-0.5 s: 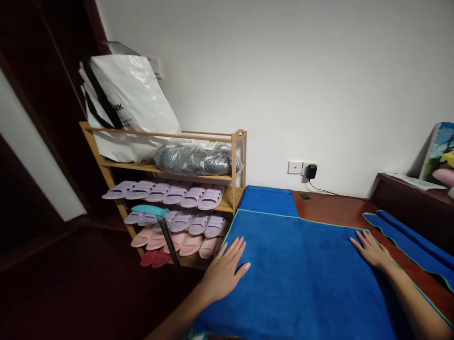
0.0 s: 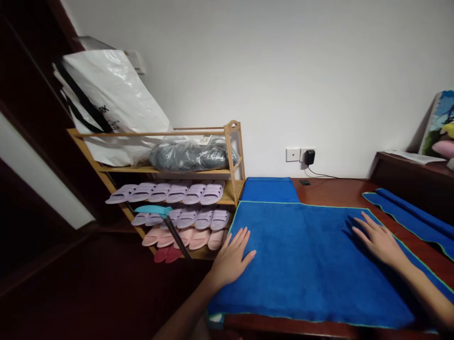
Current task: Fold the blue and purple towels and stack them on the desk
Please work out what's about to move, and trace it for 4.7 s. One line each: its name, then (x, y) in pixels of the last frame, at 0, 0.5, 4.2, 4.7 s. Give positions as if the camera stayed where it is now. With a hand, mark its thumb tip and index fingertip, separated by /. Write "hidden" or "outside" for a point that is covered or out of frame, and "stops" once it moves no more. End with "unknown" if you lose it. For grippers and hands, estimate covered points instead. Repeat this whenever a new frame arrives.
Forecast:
blue towel with green trim: (312, 257) (313, 259) (319, 211) (321, 212)
left hand: (254, 252)/(252, 232) (254, 251)/(251, 231) (238, 166)/(238, 162) (233, 161)/(233, 160)
right hand: (360, 235)/(358, 222) (405, 288)/(385, 267) (439, 186)/(435, 181) (447, 191)/outside

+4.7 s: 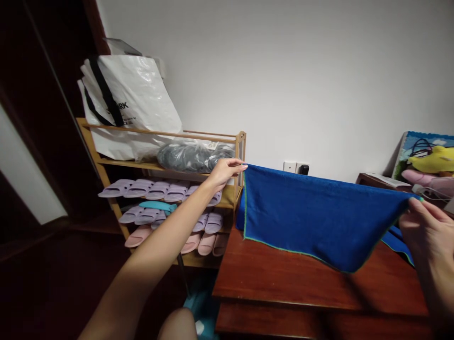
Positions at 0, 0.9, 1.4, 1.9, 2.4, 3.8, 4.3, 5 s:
blue towel with green trim: (318, 215) (305, 268) (288, 253) (285, 253) (280, 251) (287, 249) (281, 251) (285, 272)
folded plain blue towel: (240, 212) (240, 212) (240, 212) (240, 212) (240, 212) (240, 212) (240, 212) (270, 206)
left hand: (249, 168)/(247, 166) (236, 193)/(234, 192) (243, 204)/(240, 206) (244, 204)/(242, 202) (273, 219)/(274, 209) (251, 282)/(255, 253) (262, 226)/(260, 214) (261, 240)/(260, 226)
right hand: (405, 204)/(415, 198) (377, 216)/(377, 214) (332, 212)/(332, 212) (321, 212)/(321, 214) (281, 217)/(282, 209) (338, 285)/(331, 260) (294, 232)/(293, 220) unknown

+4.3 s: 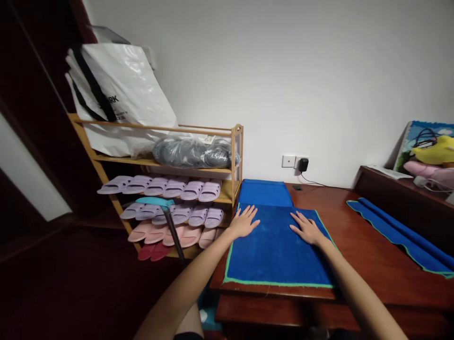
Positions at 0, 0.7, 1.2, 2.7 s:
blue towel with green trim: (279, 244) (282, 264) (285, 272) (294, 285)
folded plain blue towel: (265, 194) (266, 201) (267, 214) (257, 262)
left hand: (260, 220)/(259, 208) (259, 234)/(258, 220) (254, 263)/(257, 242) (231, 251)/(229, 248)

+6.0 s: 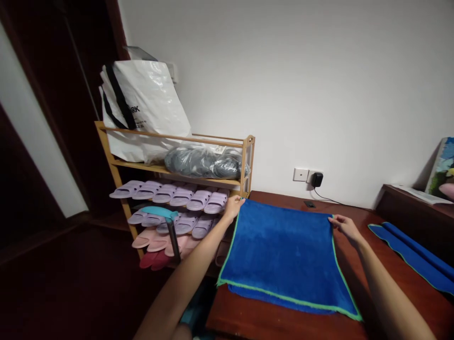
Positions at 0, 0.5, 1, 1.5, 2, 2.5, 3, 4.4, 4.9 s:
blue towel with green trim: (285, 253) (285, 251) (281, 253) (286, 255) (285, 261) (288, 247) (286, 225) (289, 229) (289, 229)
folded plain blue towel: (266, 298) (266, 298) (266, 298) (266, 298) (278, 213) (281, 208) (280, 198) stops
blue towel with green trim: (415, 253) (415, 253) (415, 253) (415, 253) (415, 253) (415, 253) (415, 253) hidden (391, 303)
left hand: (247, 198)/(243, 202) (247, 206)/(246, 204) (266, 220)/(262, 212) (263, 266)/(264, 244) (266, 282)/(265, 255) (275, 260)/(275, 241) unknown
right hand: (328, 217)/(334, 224) (320, 220)/(325, 225) (297, 227)/(299, 219) (305, 266)/(301, 247) (300, 285)/(296, 260) (299, 262)/(300, 245) (293, 246)/(296, 232) unknown

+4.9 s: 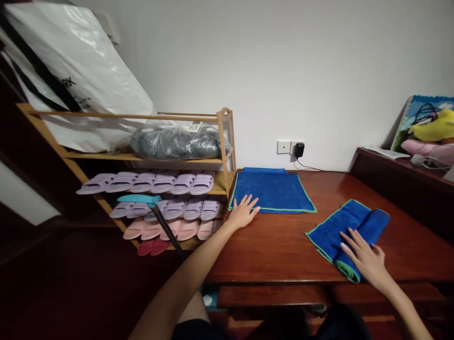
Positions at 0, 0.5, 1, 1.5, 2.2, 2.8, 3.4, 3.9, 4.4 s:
blue towel with green trim: (350, 234) (322, 244) (303, 241) (302, 243) (304, 249) (308, 266) (318, 239) (307, 240) (301, 245)
left hand: (259, 208)/(258, 198) (288, 276)/(297, 248) (276, 269)/(285, 249) (275, 269)/(284, 250) (270, 268)/(281, 253) (250, 268)/(271, 258) (296, 173)/(300, 172) (307, 218)/(310, 209) (284, 251)/(293, 241)
right hand: (345, 244)/(341, 232) (298, 245)/(300, 230) (321, 244)/(322, 233) (322, 247)/(321, 234) (321, 248)/(319, 234) (352, 284)/(343, 261) unknown

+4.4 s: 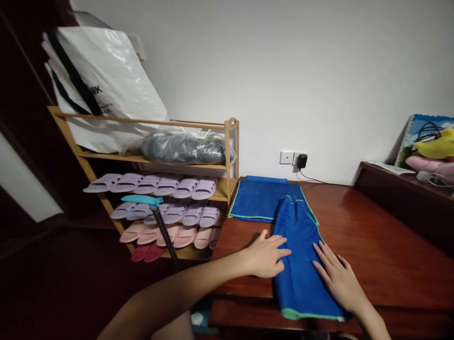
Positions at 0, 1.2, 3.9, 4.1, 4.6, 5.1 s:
blue towel with green trim: (302, 257) (297, 258) (297, 248) (300, 248) (301, 254) (300, 249)
left hand: (284, 265)/(294, 255) (280, 241)/(280, 222) (236, 197)/(238, 199) (241, 194)/(246, 191) (258, 206)/(257, 200) (268, 198)/(265, 200)
right hand: (314, 265)/(314, 245) (296, 242)/(293, 241) (351, 207)/(352, 211) (343, 203)/(348, 203) (345, 213)/(348, 208) (318, 206)/(321, 207)

